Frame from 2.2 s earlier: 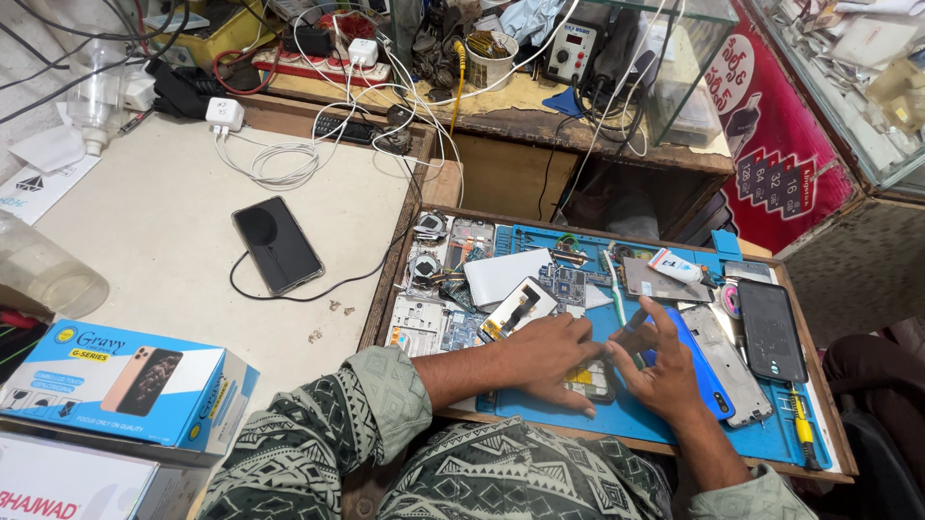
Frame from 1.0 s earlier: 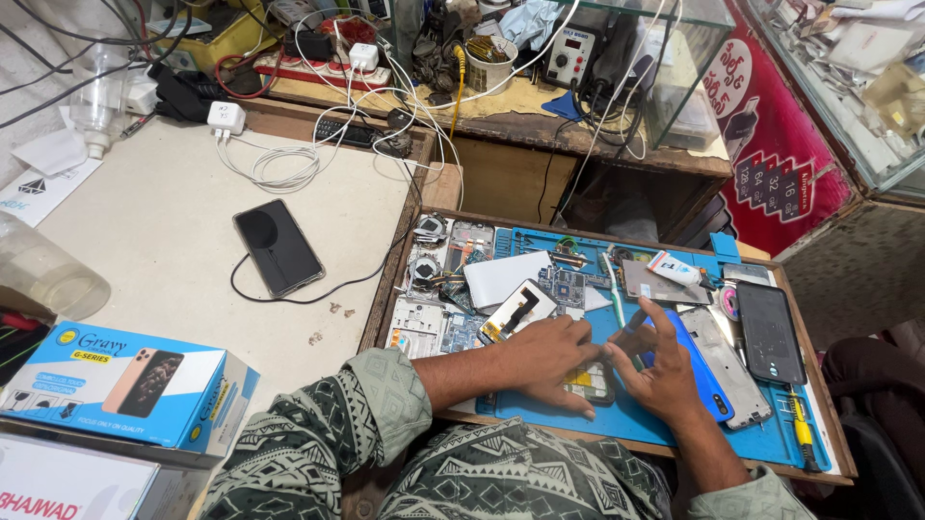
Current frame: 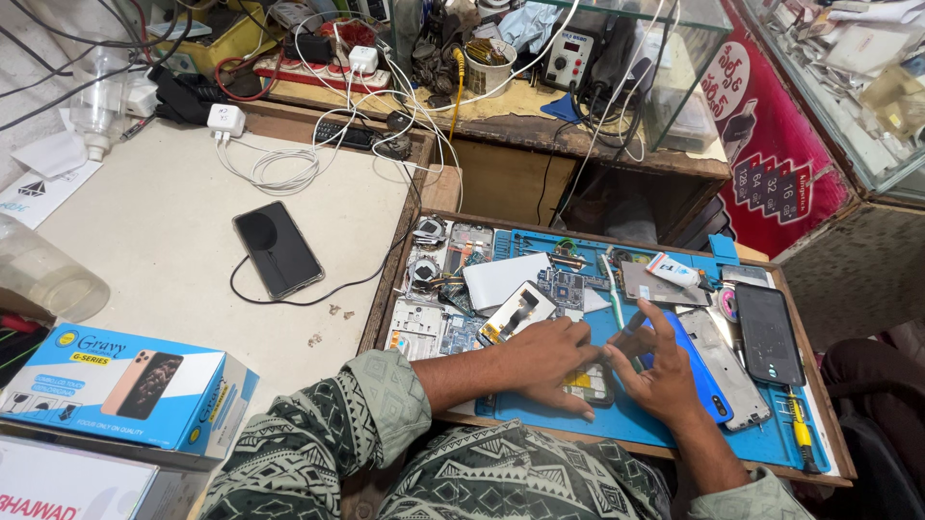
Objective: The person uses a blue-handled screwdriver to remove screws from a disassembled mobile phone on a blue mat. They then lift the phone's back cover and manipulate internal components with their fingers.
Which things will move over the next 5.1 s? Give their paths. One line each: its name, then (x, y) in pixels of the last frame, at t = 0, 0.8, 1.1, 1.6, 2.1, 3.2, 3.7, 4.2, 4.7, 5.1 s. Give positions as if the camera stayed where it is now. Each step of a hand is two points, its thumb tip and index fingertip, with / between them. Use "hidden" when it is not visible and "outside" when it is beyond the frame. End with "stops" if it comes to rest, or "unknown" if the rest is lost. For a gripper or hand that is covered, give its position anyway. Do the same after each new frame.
right hand: (608, 352)/(644, 300) (608, 352)/(645, 299) (608, 352)/(643, 298) (608, 353)/(644, 300) (609, 353)/(645, 300) (612, 349)/(633, 307) (614, 348)/(634, 310) (618, 347)/(640, 313) (623, 348)/(641, 311) (628, 345)/(642, 309)

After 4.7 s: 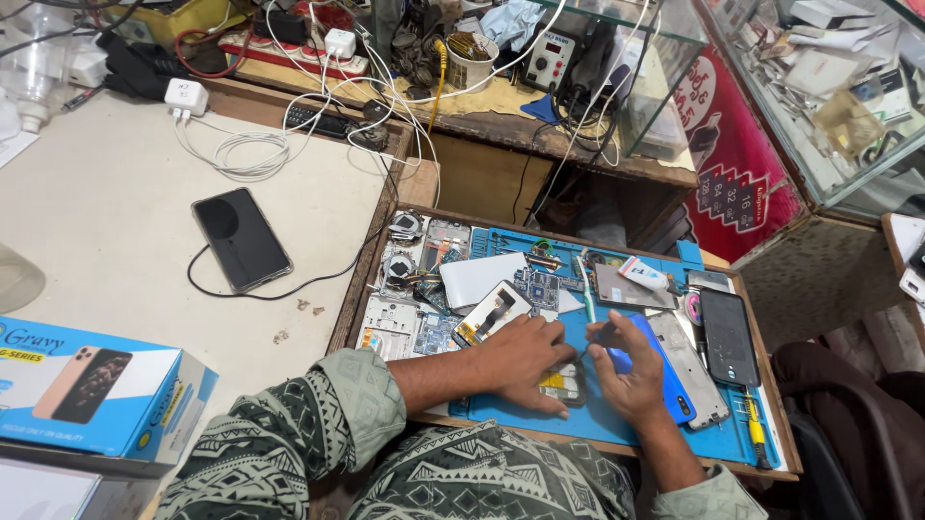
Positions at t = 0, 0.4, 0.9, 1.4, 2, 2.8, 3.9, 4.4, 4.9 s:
right hand: (591, 348)/(611, 312) (597, 345)/(612, 310) (598, 342)/(617, 307) (596, 346)/(612, 309) (596, 346)/(620, 310) (594, 351)/(618, 318) (594, 349)/(622, 314) (593, 348)/(626, 312) (594, 348)/(630, 323)

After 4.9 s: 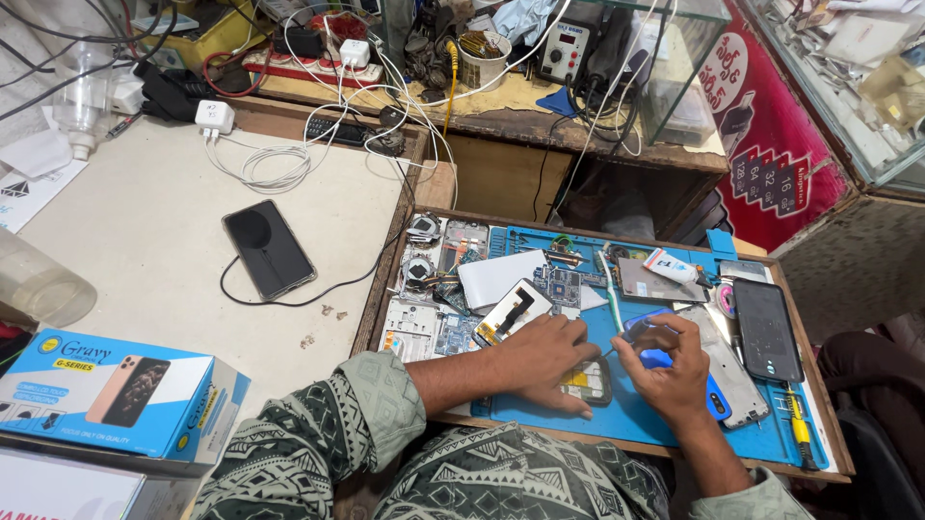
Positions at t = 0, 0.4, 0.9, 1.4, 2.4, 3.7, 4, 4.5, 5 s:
blue-handled screwdriver: (630, 335) (631, 336) (632, 335) (629, 341) (627, 341) (628, 340) (628, 346) (631, 355) (632, 352)
right hand: (618, 344)/(654, 317) (617, 343)/(650, 319) (619, 342)/(651, 312) (632, 337)/(657, 313) (636, 332)/(652, 315) (641, 326)/(655, 321) (641, 327)/(650, 330) (636, 336)/(653, 349) (644, 328)/(654, 344)

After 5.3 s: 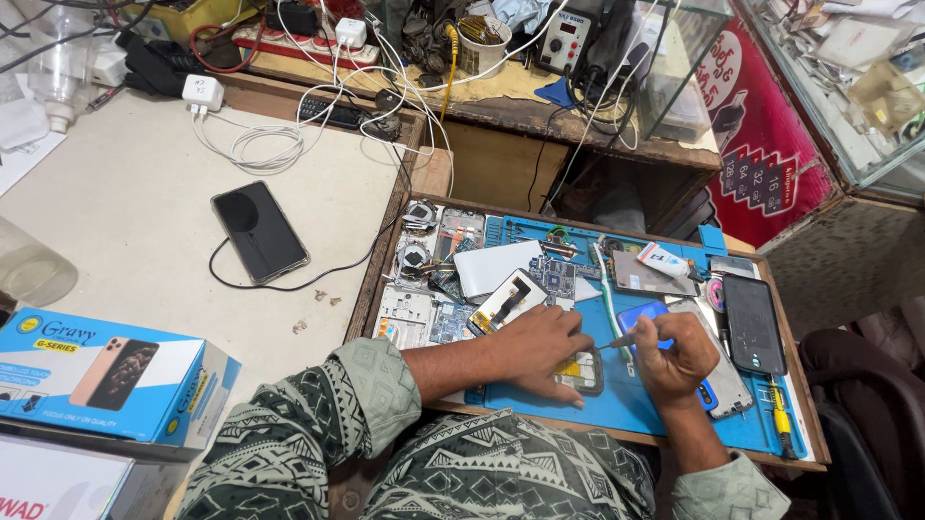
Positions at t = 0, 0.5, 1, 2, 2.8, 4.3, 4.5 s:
right hand: (644, 316)/(655, 335) (651, 315)/(660, 334) (648, 316)/(652, 328) (639, 321)/(655, 331) (630, 329)/(653, 326) stops

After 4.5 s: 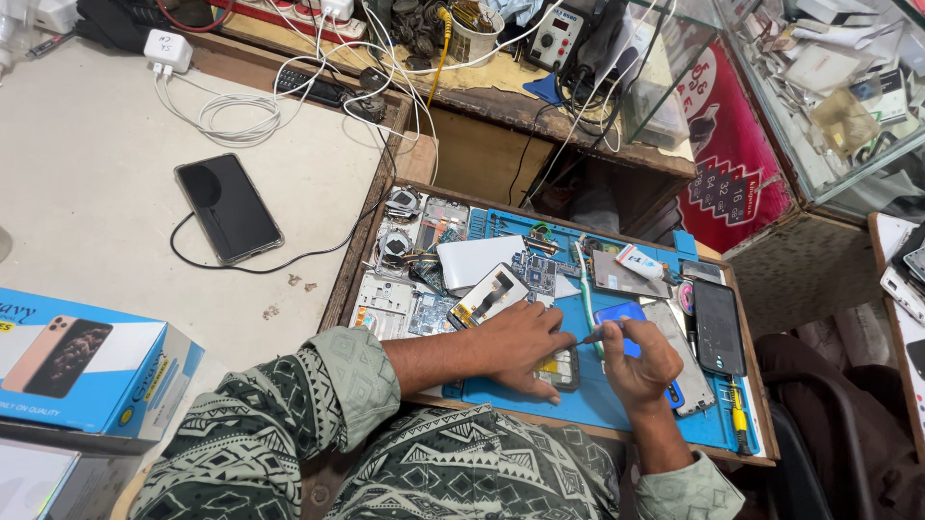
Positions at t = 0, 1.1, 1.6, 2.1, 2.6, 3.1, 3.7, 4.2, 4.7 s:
blue-handled screwdriver: (596, 338) (598, 335) (604, 328) (596, 321) (597, 323) (599, 320) (603, 308) (605, 324) (612, 324)
opened phone with yellow strip: (551, 367) (554, 366) (554, 367) (554, 365) (550, 365) (555, 360) (555, 341) (557, 357) (551, 357)
left hand: (551, 404)/(567, 341) (554, 403)/(571, 339) (551, 403)/(569, 337) (554, 401)/(565, 335) (543, 402)/(555, 337) (555, 395)/(562, 335) (539, 377)/(553, 318) (533, 394)/(548, 336) (522, 344)/(529, 320)
right hand: (607, 322)/(622, 320) (607, 323)/(626, 319) (587, 333)/(625, 320) (582, 335)/(613, 299) (584, 333)/(611, 305) (594, 333)/(609, 300) (597, 319)/(616, 289) (593, 330)/(615, 306) (604, 329)/(628, 304)

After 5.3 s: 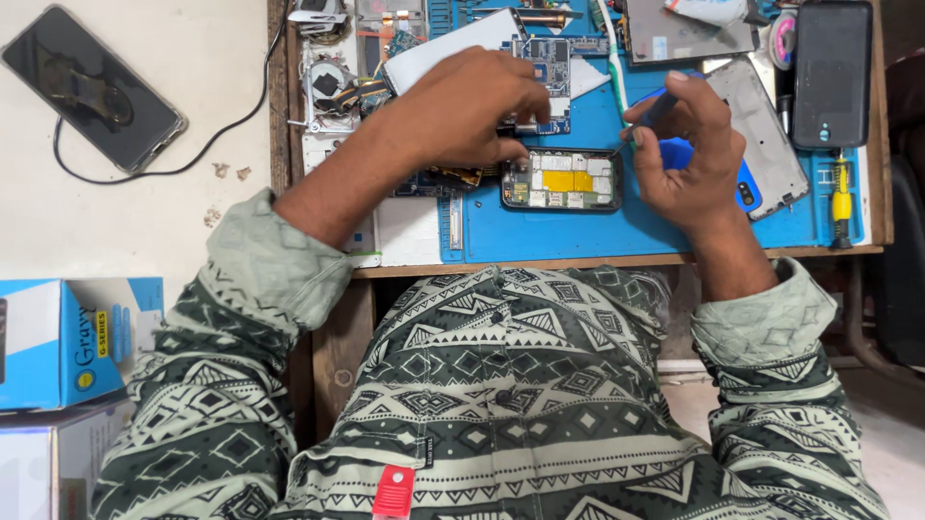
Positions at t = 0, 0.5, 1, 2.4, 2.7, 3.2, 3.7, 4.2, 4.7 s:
blue-handled screwdriver: (652, 114) (649, 110) (651, 111) (650, 114) (653, 108) (654, 108) (653, 111) (656, 114) (673, 120)
left hand: (520, 160)/(533, 122) (473, 225)/(473, 196) (471, 208)/(466, 187) (524, 142)/(533, 128) (525, 138)/(534, 117) (526, 144)/(529, 122) (525, 149)/(525, 125) (522, 148)/(518, 132) (508, 169)/(517, 157)
right hand: (637, 124)/(676, 75) (636, 122)/(674, 71) (638, 123)/(677, 77) (636, 126)/(672, 76) (636, 123)/(675, 71) (639, 121)/(680, 71) (637, 124)/(677, 71) (639, 125)/(682, 79) (661, 129)/(703, 83)

